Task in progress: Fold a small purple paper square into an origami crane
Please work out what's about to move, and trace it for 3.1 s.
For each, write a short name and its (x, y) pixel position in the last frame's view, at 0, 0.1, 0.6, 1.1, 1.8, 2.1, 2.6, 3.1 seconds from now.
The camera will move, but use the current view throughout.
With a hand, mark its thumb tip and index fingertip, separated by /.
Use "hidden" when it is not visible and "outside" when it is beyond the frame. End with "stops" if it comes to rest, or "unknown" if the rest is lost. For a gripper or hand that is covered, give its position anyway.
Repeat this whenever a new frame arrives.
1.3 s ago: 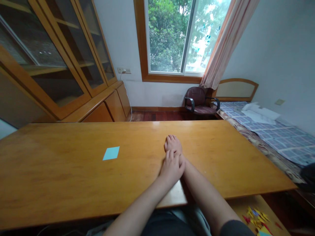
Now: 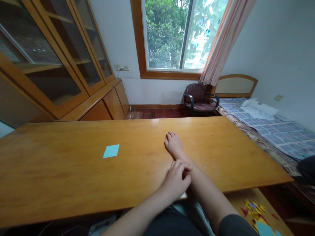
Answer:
left hand: (186, 176)/(190, 169) (191, 186)/(197, 180) (187, 177)/(191, 173) (152, 147)/(153, 141) (151, 146)/(150, 139) stops
right hand: (167, 139)/(166, 136) (168, 139)/(166, 136) (167, 139)/(166, 137) (167, 138)/(166, 136) (120, 195)/(117, 180) outside/(96, 216) (132, 176)/(129, 163) (140, 163)/(140, 150)

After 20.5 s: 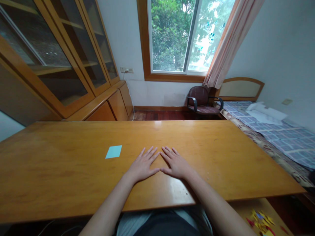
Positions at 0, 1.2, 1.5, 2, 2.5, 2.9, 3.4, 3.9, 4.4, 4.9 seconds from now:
light blue paper square: (114, 152) (114, 152) (114, 152) (114, 152) (114, 152) (116, 151) (117, 151) (126, 152) (150, 154) (161, 152)

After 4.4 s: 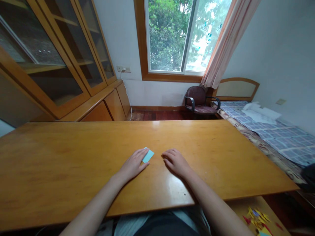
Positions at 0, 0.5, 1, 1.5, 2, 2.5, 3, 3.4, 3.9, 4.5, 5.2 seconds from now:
light blue paper square: (148, 155) (158, 153) (159, 152) (159, 151) (159, 152) (159, 152) (159, 152) (159, 152) (159, 152) (159, 152) (157, 153)
left hand: (148, 162)/(150, 150) (157, 161)/(158, 143) (157, 158)/(158, 144) (157, 156)/(156, 147) (157, 158)/(157, 148) (158, 159)/(157, 148) (158, 159)/(157, 148) (158, 159)/(157, 147) (157, 158)/(159, 148) (156, 157)/(160, 151) (154, 153)/(158, 152)
right hand: (165, 159)/(162, 157) (163, 160)/(162, 149) (161, 156)/(161, 147) stops

